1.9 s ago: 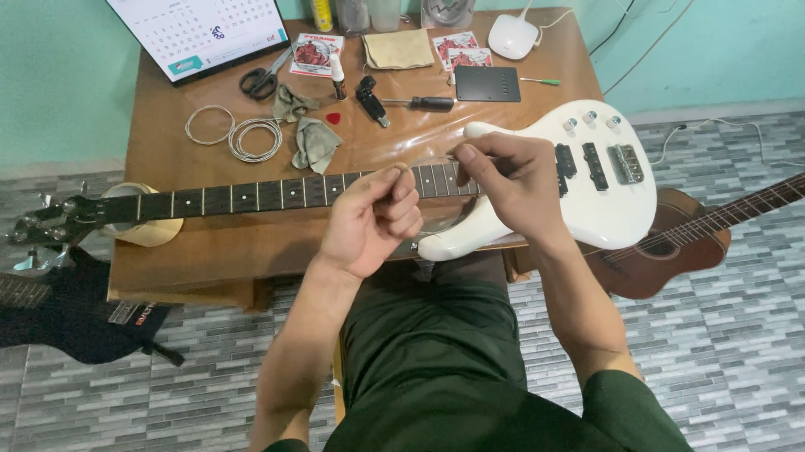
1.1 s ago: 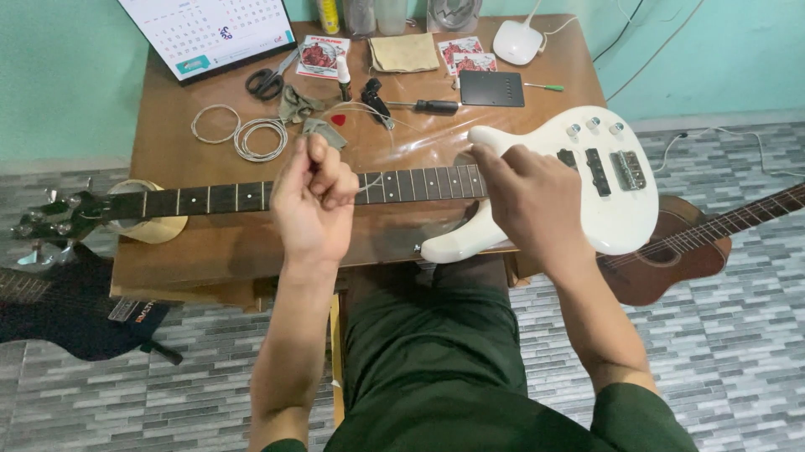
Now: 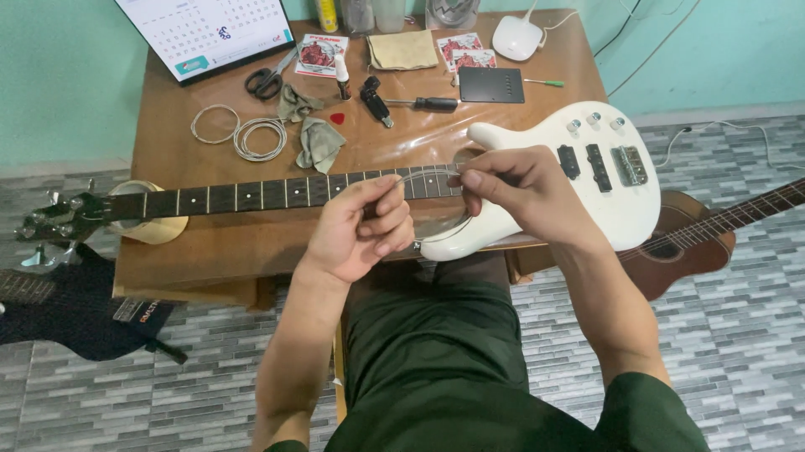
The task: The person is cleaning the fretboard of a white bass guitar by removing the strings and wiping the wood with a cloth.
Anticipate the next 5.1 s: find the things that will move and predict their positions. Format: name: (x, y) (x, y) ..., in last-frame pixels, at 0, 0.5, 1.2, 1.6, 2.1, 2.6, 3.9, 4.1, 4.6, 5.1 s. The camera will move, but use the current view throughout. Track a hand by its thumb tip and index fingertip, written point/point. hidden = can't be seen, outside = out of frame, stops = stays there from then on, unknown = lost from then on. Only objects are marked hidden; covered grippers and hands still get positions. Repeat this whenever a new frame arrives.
thin coiled bass string: (434, 201) (427, 210) (427, 195) (363, 149) (426, 191) (430, 193) (430, 188) (440, 206) (433, 234) (450, 234)
left hand: (392, 178)/(380, 212) (391, 175)/(383, 209) (387, 174)/(375, 207) (309, 135)/(311, 176) (405, 165)/(405, 198) (400, 165)/(405, 197) (389, 179)/(398, 198) (421, 184)/(419, 216) (428, 217)/(409, 241) (414, 207)/(439, 227)
right hand: (454, 174)/(449, 192) (452, 180)/(449, 205) (446, 166)/(435, 185) (473, 177)/(451, 154) (415, 190)/(424, 158) (453, 172)/(447, 163) (461, 162)/(445, 167) (458, 169)/(455, 133) (434, 214)/(430, 208) (464, 196)/(456, 220)

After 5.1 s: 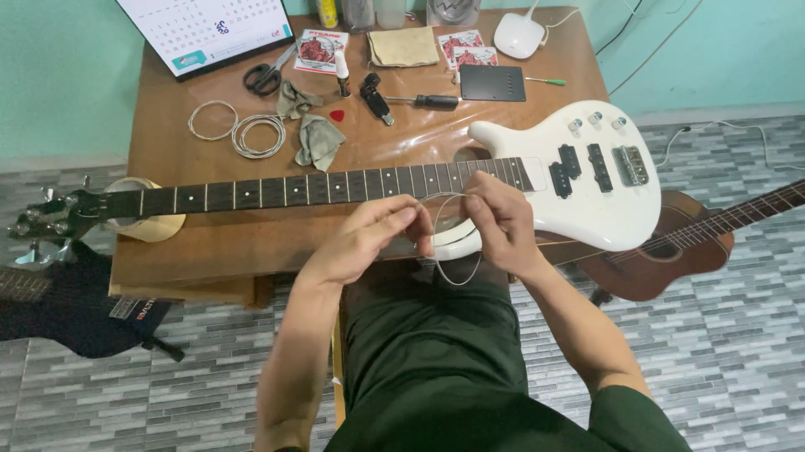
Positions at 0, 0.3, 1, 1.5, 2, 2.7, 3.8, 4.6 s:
thin coiled bass string: (453, 236) (450, 225) (448, 218) (451, 243) (435, 220) (440, 221) (445, 205) (438, 228)
left hand: (417, 208)/(442, 228) (425, 213)/(448, 219) (407, 199)/(414, 229) (419, 209)/(416, 238) (405, 191)/(418, 221) (413, 190)/(420, 218) (417, 189)/(426, 217) (404, 192)/(408, 222)
right hand: (468, 198)/(459, 221) (476, 193)/(467, 210) (493, 184)/(476, 181) (451, 194)/(441, 189) (465, 209)/(449, 207) (475, 253)/(461, 243) (463, 183)/(457, 171) (472, 270)/(437, 251)

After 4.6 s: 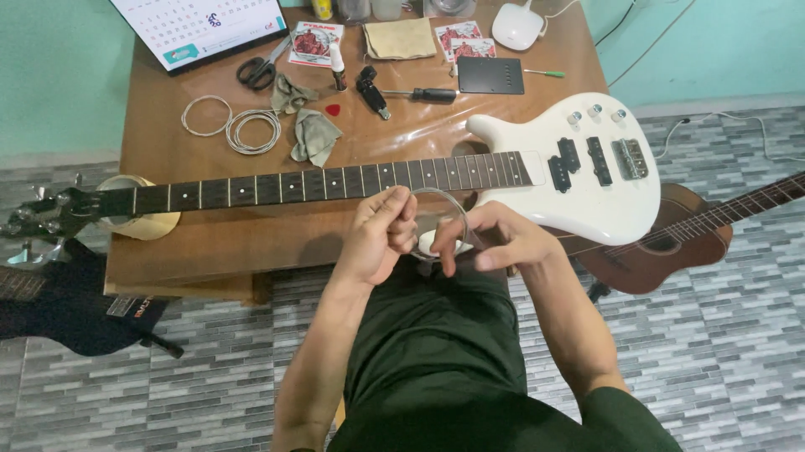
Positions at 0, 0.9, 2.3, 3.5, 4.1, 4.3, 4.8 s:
thin coiled bass string: (435, 223) (426, 211) (233, 114) stops
left hand: (401, 187)/(405, 217) (400, 225)/(401, 199) (299, 229)/(297, 228) (346, 207)/(344, 213) (344, 206)/(347, 214) (341, 204)/(341, 208) (279, 207)/(278, 205)
right hand: (470, 266)/(435, 246) (450, 206)/(446, 199) (245, 127)/(240, 118) (555, 181)/(554, 174) (453, 60)/(452, 53) (386, 55)/(392, 46) (296, 92)/(300, 88)

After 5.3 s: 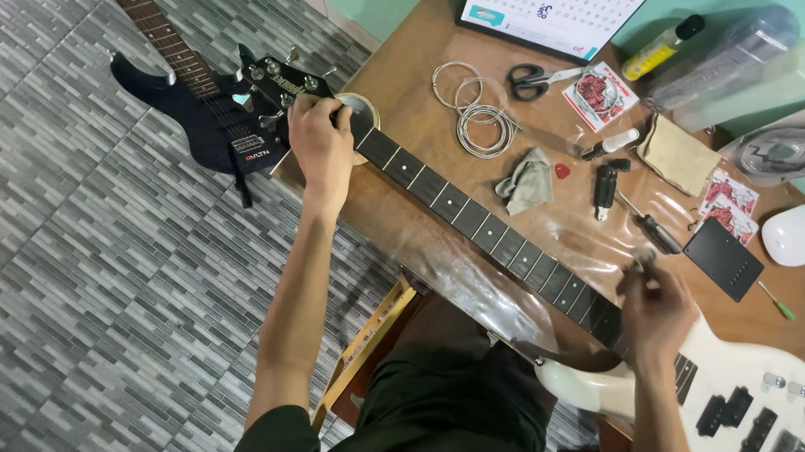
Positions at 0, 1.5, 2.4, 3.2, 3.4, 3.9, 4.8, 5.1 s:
small olive-grey rag: (643, 264) (338, 117) (388, 150) stops
left hand: (349, 109)/(342, 109) (322, 146)/(325, 113) (325, 113)/(323, 116) (334, 117)/(332, 125) (332, 114)/(329, 121) (322, 104)/(315, 100) (334, 105)/(336, 101) (345, 117)/(342, 112)
right hand: (632, 268)/(626, 275) (346, 145)/(349, 110) (399, 163)/(404, 141) stops

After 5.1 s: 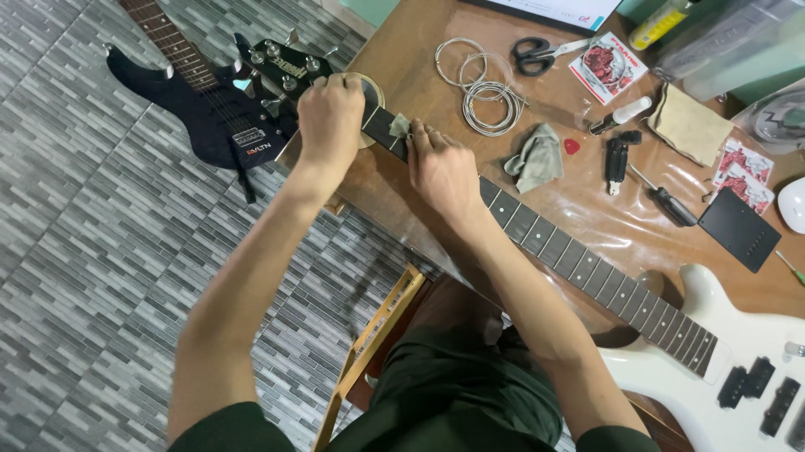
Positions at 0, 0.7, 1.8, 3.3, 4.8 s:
small olive-grey rag: (401, 127) (406, 128) (359, 94) (768, 363) (648, 292)
masking tape roll: (367, 107) (367, 107) (367, 107) hidden (348, 132)
left hand: (352, 97)/(350, 92) (351, 82)/(344, 93) (306, 222)/(305, 210) (565, 264)/(569, 259) (385, 144)/(325, 114)
right hand: (411, 140)/(418, 120) (411, 139)/(419, 120) (338, 123)/(342, 96) (692, 370)/(709, 345) (585, 308)/(621, 276)

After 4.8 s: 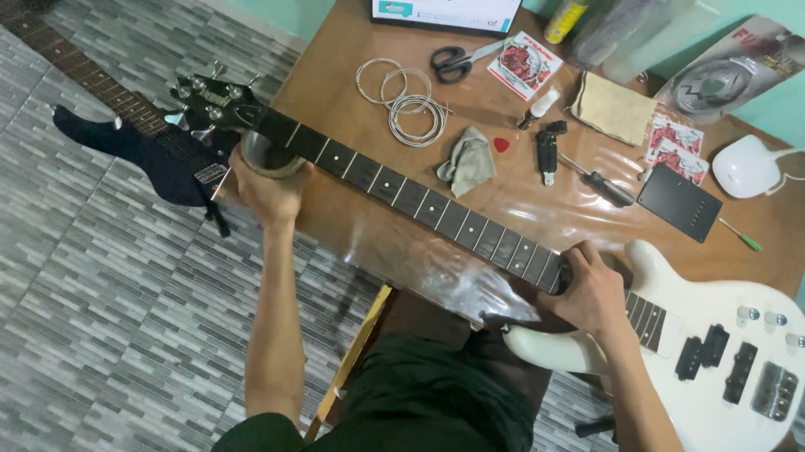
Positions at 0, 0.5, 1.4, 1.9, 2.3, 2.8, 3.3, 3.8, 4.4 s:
small olive-grey rag: (565, 272) (551, 265) (549, 261) (534, 269) (558, 263) (647, 235) (618, 220) (641, 219) (641, 219)
masking tape roll: (272, 153) (283, 82) (330, 69) stops
white bass guitar: (670, 336) (658, 327) (654, 328) stops
left hand: (310, 160)/(244, 139) (330, 97)/(256, 68) (287, 126)/(273, 116) (290, 177)/(263, 156) (283, 167)/(282, 164) (300, 169)/(285, 162) (302, 159)/(294, 160) (311, 162)/(306, 161) (307, 167)/(301, 168)
right hand: (526, 296)/(558, 260) (521, 283)/(548, 249) (516, 279)/(544, 238) (516, 286)/(541, 249) (530, 273)/(562, 253) (650, 232)/(661, 223) (610, 219)/(626, 216) (443, 241)/(463, 202) (694, 202)/(700, 204)

